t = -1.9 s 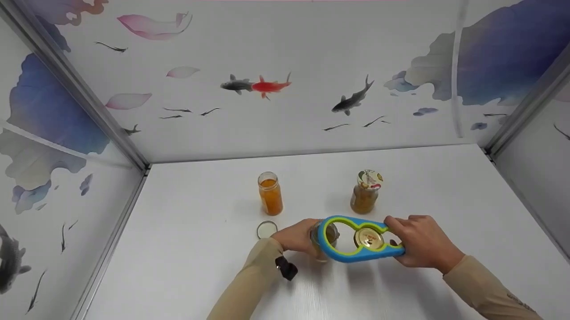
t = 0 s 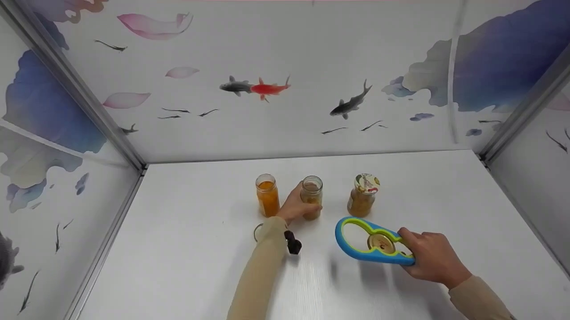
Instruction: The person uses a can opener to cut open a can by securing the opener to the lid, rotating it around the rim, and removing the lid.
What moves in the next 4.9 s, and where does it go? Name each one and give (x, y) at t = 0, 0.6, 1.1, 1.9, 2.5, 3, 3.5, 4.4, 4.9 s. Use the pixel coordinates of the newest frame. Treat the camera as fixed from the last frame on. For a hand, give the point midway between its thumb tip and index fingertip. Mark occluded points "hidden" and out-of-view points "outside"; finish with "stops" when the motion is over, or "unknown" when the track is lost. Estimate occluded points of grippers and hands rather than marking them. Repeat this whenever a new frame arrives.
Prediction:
blue and green jar opener: (376, 242) (379, 245) (384, 252) (368, 247) (344, 242) (336, 240) (334, 241) (344, 230) (363, 229)
gold metal lid: (380, 244) (384, 248) (389, 254) (374, 251) (350, 245) (341, 244) (340, 244) (338, 242) (321, 238)
right hand: (400, 251) (404, 254) (408, 261) (391, 257) (367, 251) (359, 249) (359, 247) (368, 239) (388, 240)

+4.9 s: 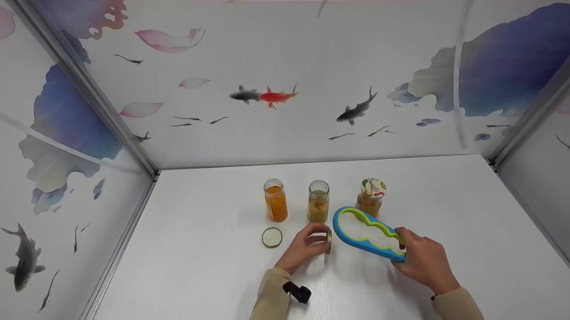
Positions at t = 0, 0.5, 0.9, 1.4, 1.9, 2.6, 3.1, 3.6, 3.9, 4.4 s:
blue and green jar opener: (370, 234) (386, 237) (389, 239) (392, 242) (394, 245) (404, 249) (403, 247) (403, 250) (408, 250) (419, 243)
gold metal lid: (328, 242) (318, 238) (321, 239) (322, 239) (317, 238) stops
wide glass jar of yellow fruit: (369, 202) (369, 202) (369, 202) (369, 202) (369, 202) (369, 202) (371, 202) (370, 206) (368, 209) (363, 212)
white fruit-patterned lid: (374, 187) (374, 187) (374, 187) (374, 187) (374, 187) (374, 187) (373, 189) (373, 195) (370, 197) (365, 201)
left hand: (333, 237) (328, 240) (329, 240) (332, 238) (355, 222) (367, 199) (374, 200) (372, 204) (375, 207) (372, 211)
right hand: (396, 245) (413, 251) (415, 254) (418, 258) (421, 263) (428, 269) (427, 268) (427, 270) (431, 270) (443, 265)

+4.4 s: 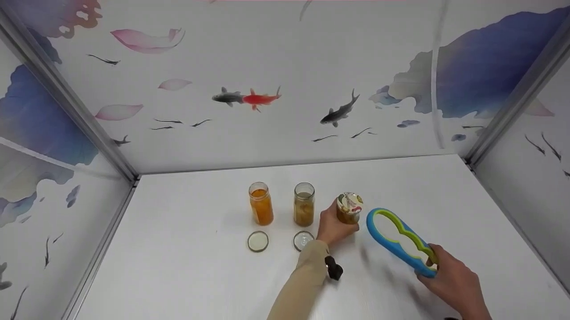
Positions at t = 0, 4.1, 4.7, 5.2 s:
blue and green jar opener: (402, 242) (340, 264) (349, 261) (360, 247)
wide glass jar of yellow fruit: (348, 213) hidden hidden (341, 263)
white fruit-patterned lid: (350, 202) (347, 259) (357, 256) (367, 247)
right hand: (425, 262) (367, 258) (375, 254) (385, 249)

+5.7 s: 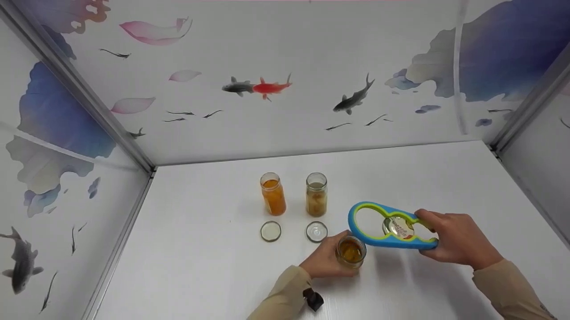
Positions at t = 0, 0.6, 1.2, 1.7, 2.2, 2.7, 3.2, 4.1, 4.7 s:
blue and green jar opener: (393, 227) (405, 227) (414, 232) (416, 233) (417, 234) (411, 235) (407, 236) (414, 229) (402, 226)
wide glass jar of yellow fruit: (350, 254) (346, 235) (350, 211) (353, 202) (352, 192) stops
white fruit-patterned lid: (399, 228) (410, 229) (420, 234) (422, 235) (422, 236) (416, 237) (413, 238) (420, 232) (407, 228)
left hand: (365, 255) (360, 237) (357, 207) (360, 199) (362, 190) (359, 185) (360, 174) (370, 200) (377, 216)
right hand: (419, 235) (429, 238) (438, 244) (440, 247) (439, 248) (433, 249) (430, 250) (436, 244) (424, 239)

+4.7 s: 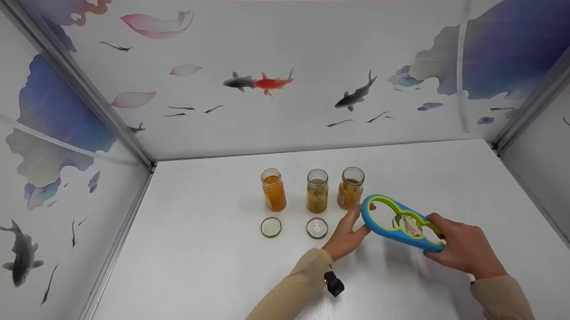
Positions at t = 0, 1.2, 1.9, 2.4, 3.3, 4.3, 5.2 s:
blue and green jar opener: (403, 223) (373, 235) (374, 239) (382, 233) (401, 232) (414, 232) (409, 234)
white fruit-patterned lid: (408, 225) (380, 236) (378, 238) (378, 244) (367, 251) (359, 233) hidden
left hand: (377, 213) (379, 222) (375, 227) (378, 237) (378, 249) (368, 236) (369, 227)
right hand: (425, 236) (397, 240) (397, 242) (405, 241) (427, 241) (442, 245) (437, 248)

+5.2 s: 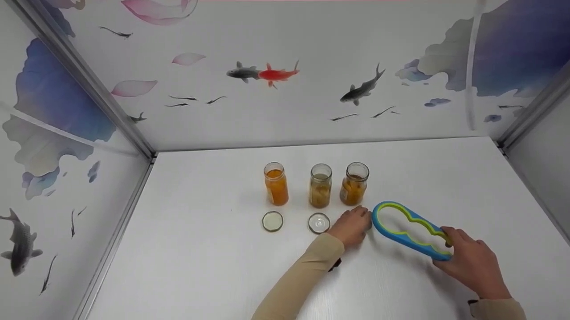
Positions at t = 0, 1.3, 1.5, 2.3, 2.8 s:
left hand: (371, 223) (341, 220) (332, 218) (306, 222) (303, 223)

